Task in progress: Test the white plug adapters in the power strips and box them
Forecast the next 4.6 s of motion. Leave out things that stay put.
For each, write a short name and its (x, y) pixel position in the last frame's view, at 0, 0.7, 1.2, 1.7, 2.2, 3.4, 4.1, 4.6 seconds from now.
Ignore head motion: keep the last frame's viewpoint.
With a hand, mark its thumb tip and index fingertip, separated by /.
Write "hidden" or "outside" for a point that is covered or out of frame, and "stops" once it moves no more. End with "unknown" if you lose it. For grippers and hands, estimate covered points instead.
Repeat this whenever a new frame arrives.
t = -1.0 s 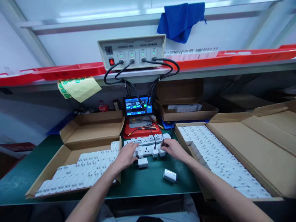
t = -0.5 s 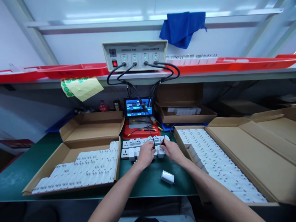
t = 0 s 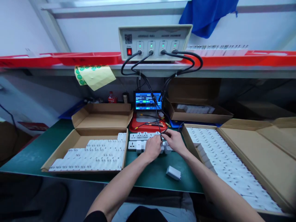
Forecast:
white plug adapter: (148, 157) (148, 157) (148, 157) (148, 157) (148, 157) (148, 157) (151, 150) (155, 144)
white plug adapter: (174, 173) (174, 173) (174, 173) (174, 173) (174, 173) (173, 166) (169, 145) (165, 146)
pair of white plug adapters: (165, 148) hidden hidden (161, 148) (164, 140) (116, 135) stops
thin black test cable: (159, 128) (138, 128) (140, 130) stops
thin black test cable: (165, 128) (151, 131) stops
left hand: (160, 143)/(161, 142) (139, 142)/(138, 147) (139, 144)/(138, 148) (138, 144)/(138, 147) (138, 144)/(137, 148) (116, 132)/(114, 136) (148, 163)/(154, 159) (151, 141)/(152, 138)
right hand: (162, 135)/(162, 137) (148, 145)/(147, 147) (150, 146)/(150, 145) (164, 153)/(158, 149) (165, 147)/(160, 140) (172, 163)/(169, 160) (169, 148)/(168, 140) (164, 152)/(165, 144)

